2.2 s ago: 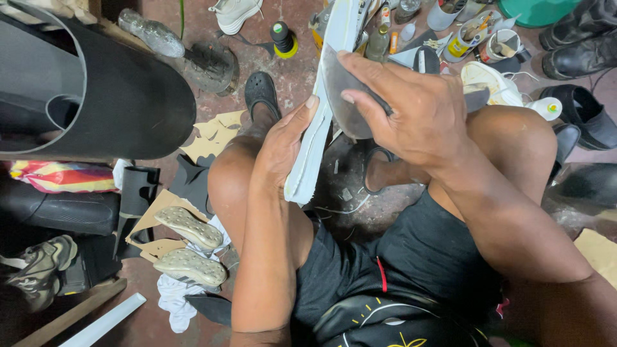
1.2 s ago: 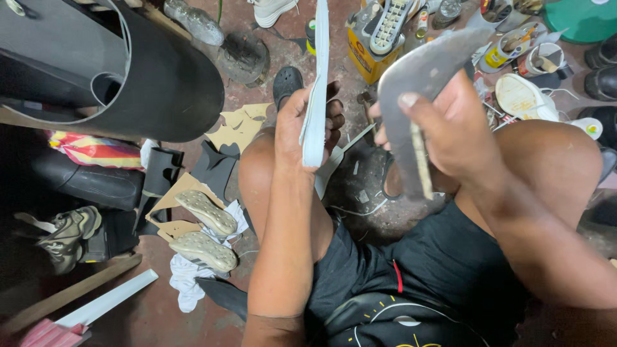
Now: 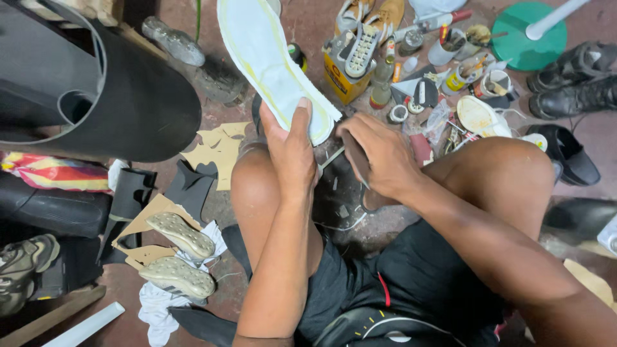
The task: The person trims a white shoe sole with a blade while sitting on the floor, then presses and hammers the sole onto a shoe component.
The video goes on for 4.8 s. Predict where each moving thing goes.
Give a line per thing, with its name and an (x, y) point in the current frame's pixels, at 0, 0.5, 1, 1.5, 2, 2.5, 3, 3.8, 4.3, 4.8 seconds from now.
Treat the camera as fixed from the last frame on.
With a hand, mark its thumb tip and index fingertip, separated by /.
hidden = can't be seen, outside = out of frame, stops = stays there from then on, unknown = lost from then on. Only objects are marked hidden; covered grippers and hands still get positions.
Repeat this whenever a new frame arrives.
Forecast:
white shoe sole: (267, 56) (270, 47) (268, 45) (267, 50) (325, 64) (352, 75) (348, 78) (346, 86) (347, 86) (342, 89)
curved steel blade: (355, 156) (351, 140) (353, 133) (381, 116) (392, 95) (383, 100) (373, 120) (369, 129) (366, 123) (362, 140)
left hand: (304, 102)/(279, 83) (313, 99)/(284, 78) (318, 97)/(280, 78) (303, 99)/(281, 77) (308, 106)/(318, 76) (328, 117)/(330, 79) (322, 118)/(325, 82) (319, 118)/(327, 90) (320, 120)/(329, 94) (314, 120)/(327, 99)
right hand: (348, 146)/(344, 130) (347, 134)/(345, 112) (345, 126)/(343, 108) (358, 117)/(358, 116) (391, 90)/(389, 77) (372, 86)/(387, 65) (365, 106)/(385, 97) (357, 118)/(378, 111) (356, 110)/(373, 98) (351, 128)/(365, 116)

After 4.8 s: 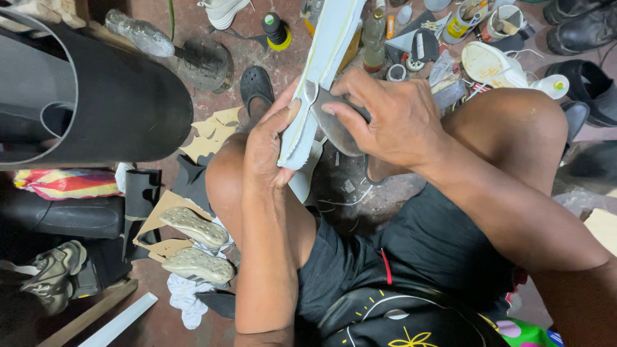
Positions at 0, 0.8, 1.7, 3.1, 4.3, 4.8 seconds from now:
white shoe sole: (321, 66) (324, 69) (325, 74) (322, 81) stops
curved steel blade: (342, 120) (337, 121) (329, 122) (325, 126) (321, 140) (321, 132)
left hand: (294, 104)/(308, 78) (296, 105)/(311, 85) (296, 108)/(311, 92) (297, 110)/(312, 94) (293, 109)/(309, 94) (299, 111)/(311, 101)
right hand: (330, 109)/(343, 94) (326, 108)/(343, 93) (324, 107)/(341, 93) (320, 109)/(335, 94) (319, 128)/(332, 111) (319, 115)/(333, 97)

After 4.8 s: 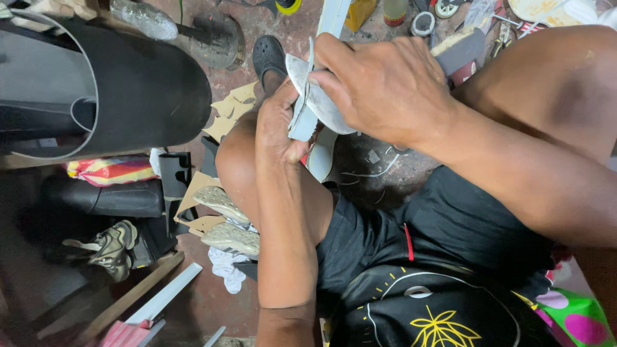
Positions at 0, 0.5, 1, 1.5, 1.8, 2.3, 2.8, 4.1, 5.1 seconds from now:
white shoe sole: (324, 42) (317, 47) (322, 50) (237, 6) outside outside (113, 10) outside (147, 25)
curved steel blade: (323, 100) (326, 122) (328, 129) (393, 35) (353, 46) (324, 51) (312, 91) (221, 44) (315, 31)
left hand: (302, 77)/(315, 64) (296, 76)/(311, 50) (300, 71)/(317, 49) (246, 56)/(207, 26) (222, 49)/(175, 24) (221, 55)/(172, 31) (170, 63)/(138, 47) (225, 61)/(232, 18) (179, 66)/(154, 47)
right hand: (319, 80)/(334, 57) (320, 109)/(333, 89) (322, 119)/(330, 95) outside/(354, 9) (323, 52)/outside (295, 64)/outside (294, 109)/(277, 45) (212, 27)/outside outside

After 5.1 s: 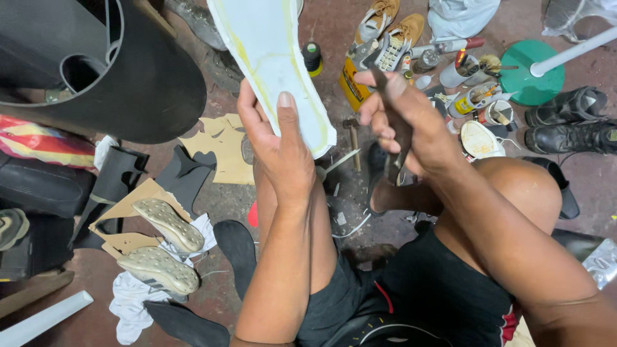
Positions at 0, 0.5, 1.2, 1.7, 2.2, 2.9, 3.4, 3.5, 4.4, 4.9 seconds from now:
white shoe sole: (272, 58) (262, 44) (259, 59) (264, 75) (287, 70) (286, 128) (291, 149) (290, 146) (276, 152) (281, 154)
curved steel blade: (397, 120) (365, 122) (397, 108) (412, 108) (374, 131) (367, 151) (360, 169) (359, 170) (331, 182) (323, 180)
left hand: (284, 98)/(258, 74) (283, 100)/(259, 78) (277, 107)/(254, 85) (288, 110)/(262, 91) (307, 114)/(287, 97) (310, 176)/(264, 144) (340, 223)/(331, 203) (335, 218)/(330, 204) (325, 217)/(317, 214) (328, 217)/(320, 211)
right hand: (391, 84)/(362, 76) (350, 118)/(337, 82) (435, 48)/(377, 86) (443, 66)/(387, 84) (353, 143)/(354, 127) (351, 184)/(337, 168) (349, 197)/(330, 185) (352, 195)/(332, 183) (337, 192)/(335, 163) (327, 189)/(327, 159)

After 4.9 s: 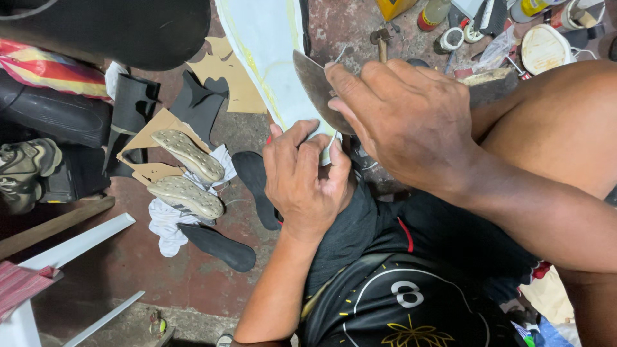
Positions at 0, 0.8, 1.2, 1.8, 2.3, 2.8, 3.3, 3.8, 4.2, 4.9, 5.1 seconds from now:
white shoe sole: (277, 63) (274, 62) (271, 63) (276, 62) (276, 59) (283, 57) (275, 41) (265, 28) (254, 14) (266, 6) (268, 2)
curved steel blade: (326, 94) (333, 92) (328, 94) (333, 83) (329, 96) (362, 92) (350, 91) (349, 74) (364, 76) (369, 61) (369, 59)
left hand: (337, 144)/(326, 136) (332, 143)/(323, 135) (332, 142)/(322, 136) (329, 141)/(318, 135) (322, 142)/(308, 130) (324, 138)/(316, 130) (302, 126)/(294, 106) (284, 103)/(241, 81) (284, 102)/(231, 78) (289, 92)/(236, 62) (288, 90)/(237, 59)
right hand: (332, 107)/(331, 63) (341, 111)/(343, 61) (337, 111)/(335, 64) (342, 103)/(343, 54) (346, 112)/(343, 51) (338, 132)/(333, 65) (328, 124)/(329, 80) (329, 112)/(312, 63) (334, 110)/(328, 49) (342, 86)/(348, 29) (345, 81)/(345, 28)

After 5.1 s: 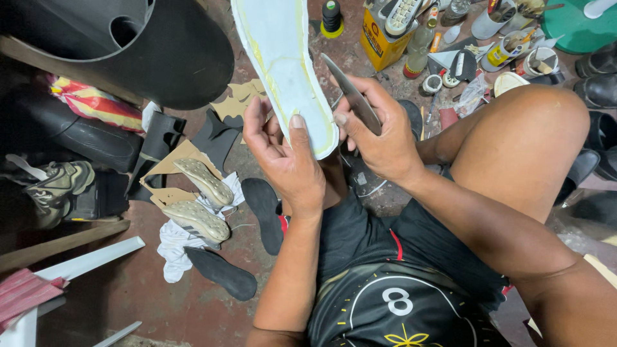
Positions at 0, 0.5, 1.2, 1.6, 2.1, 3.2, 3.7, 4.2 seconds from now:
white shoe sole: (284, 63) (275, 55) (288, 35) (291, 50) (240, 95) (282, 103) (352, 131) (381, 168)
curved steel blade: (357, 101) (352, 101) (366, 89) (361, 86) (353, 121) (584, 92) (560, 103) (483, 85)
left hand: (297, 121)/(259, 100) (291, 120)/(251, 101) (291, 112)/(287, 89) (296, 103)/(298, 91) (276, 114)/(270, 88) (276, 107)/(277, 82) (348, 130)/(356, 113) (372, 153)/(393, 158)
right hand: (339, 116)/(338, 80) (334, 118)/(329, 85) (346, 112)/(345, 73) (337, 115)/(340, 70) (316, 144)/(318, 81) (566, 98)/(551, 94) (522, 121)/(530, 73) (446, 114)/(439, 63)

